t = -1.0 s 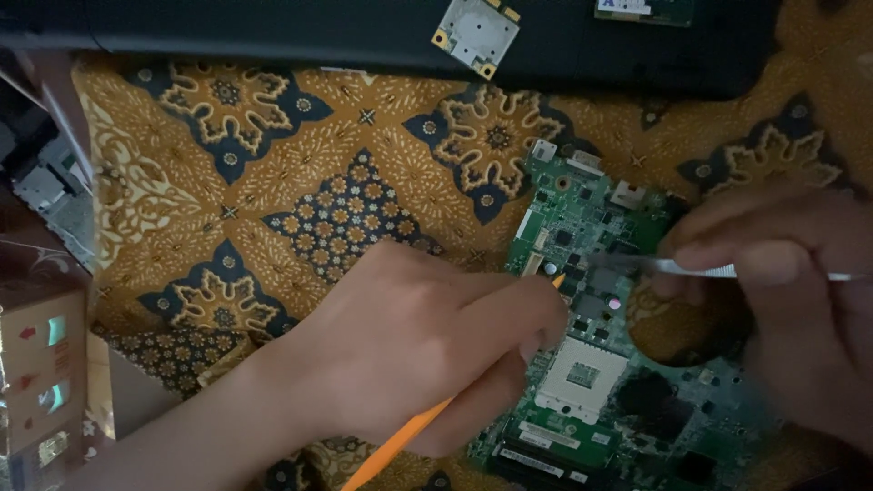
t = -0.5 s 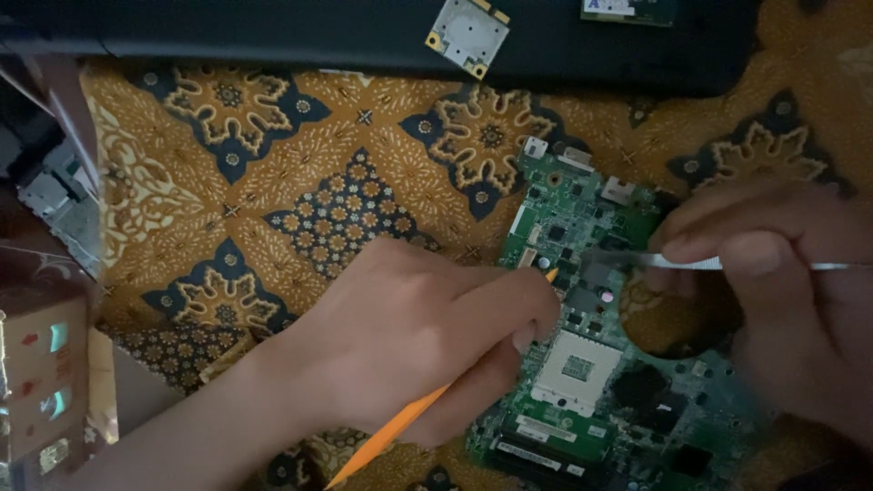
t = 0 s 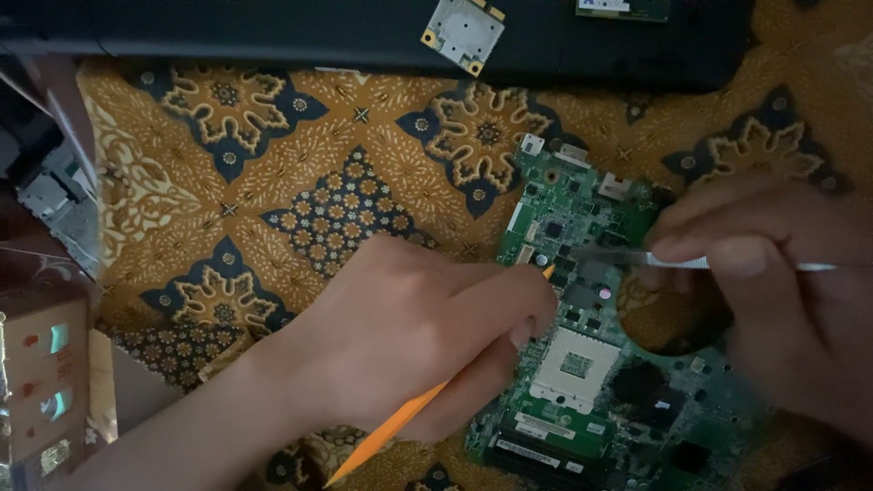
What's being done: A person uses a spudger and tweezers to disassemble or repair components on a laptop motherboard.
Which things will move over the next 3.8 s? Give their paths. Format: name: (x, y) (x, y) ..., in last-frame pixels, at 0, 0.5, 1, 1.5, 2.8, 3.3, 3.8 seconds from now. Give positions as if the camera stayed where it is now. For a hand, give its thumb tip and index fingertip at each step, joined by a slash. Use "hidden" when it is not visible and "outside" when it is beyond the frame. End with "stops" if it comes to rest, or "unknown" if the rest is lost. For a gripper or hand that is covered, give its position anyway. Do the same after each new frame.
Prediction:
metal tweezers: (701, 262) (705, 260) (710, 280) (691, 293) (686, 296) stops
left hand: (518, 320)/(527, 345) (520, 321)/(529, 338) (524, 334)/(524, 366) (523, 337)/(505, 372) (519, 332)/(507, 368) (521, 335)/(513, 364) (519, 334)/(512, 363)
right hand: (723, 242)/(661, 236) (731, 236)/(669, 235) (736, 260)/(666, 254) (699, 271)/(646, 263) (681, 299)/(629, 266) (686, 292)/(631, 260) (685, 302)/(631, 267)

